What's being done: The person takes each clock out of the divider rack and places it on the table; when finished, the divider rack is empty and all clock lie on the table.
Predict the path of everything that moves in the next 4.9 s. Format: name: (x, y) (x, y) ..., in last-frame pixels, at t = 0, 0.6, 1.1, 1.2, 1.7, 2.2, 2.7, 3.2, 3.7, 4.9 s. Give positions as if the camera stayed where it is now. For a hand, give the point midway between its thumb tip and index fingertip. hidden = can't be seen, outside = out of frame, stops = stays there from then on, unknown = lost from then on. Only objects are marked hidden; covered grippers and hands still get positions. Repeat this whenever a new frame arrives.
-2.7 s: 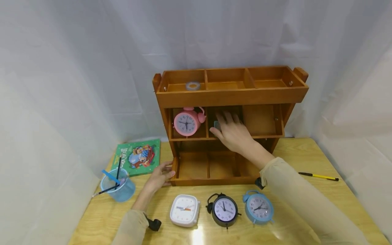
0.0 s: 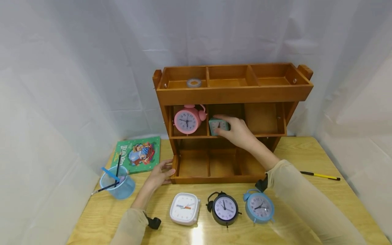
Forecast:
small mint green square clock: (219, 127) (220, 123) (221, 120) (221, 119) (221, 118) (230, 121) (275, 159) (293, 195) (292, 204) (290, 205)
right hand: (208, 123) (212, 118) (216, 115) (216, 114) (216, 113) (225, 115) (265, 151) (282, 186) (282, 195) (279, 196)

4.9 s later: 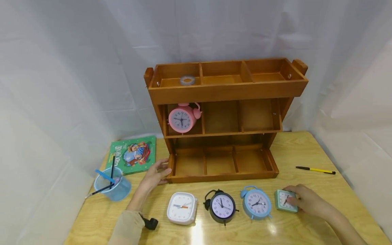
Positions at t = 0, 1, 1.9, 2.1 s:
right hand: (276, 192) (248, 165) (179, 123) (177, 121)

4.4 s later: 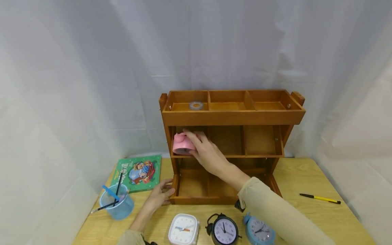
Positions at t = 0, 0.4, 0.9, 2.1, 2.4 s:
pink twin-bell alarm clock: (184, 144) (185, 143) (185, 145) (194, 136) (198, 143)
right hand: (183, 141) (183, 141) (182, 144) (198, 132) (202, 136)

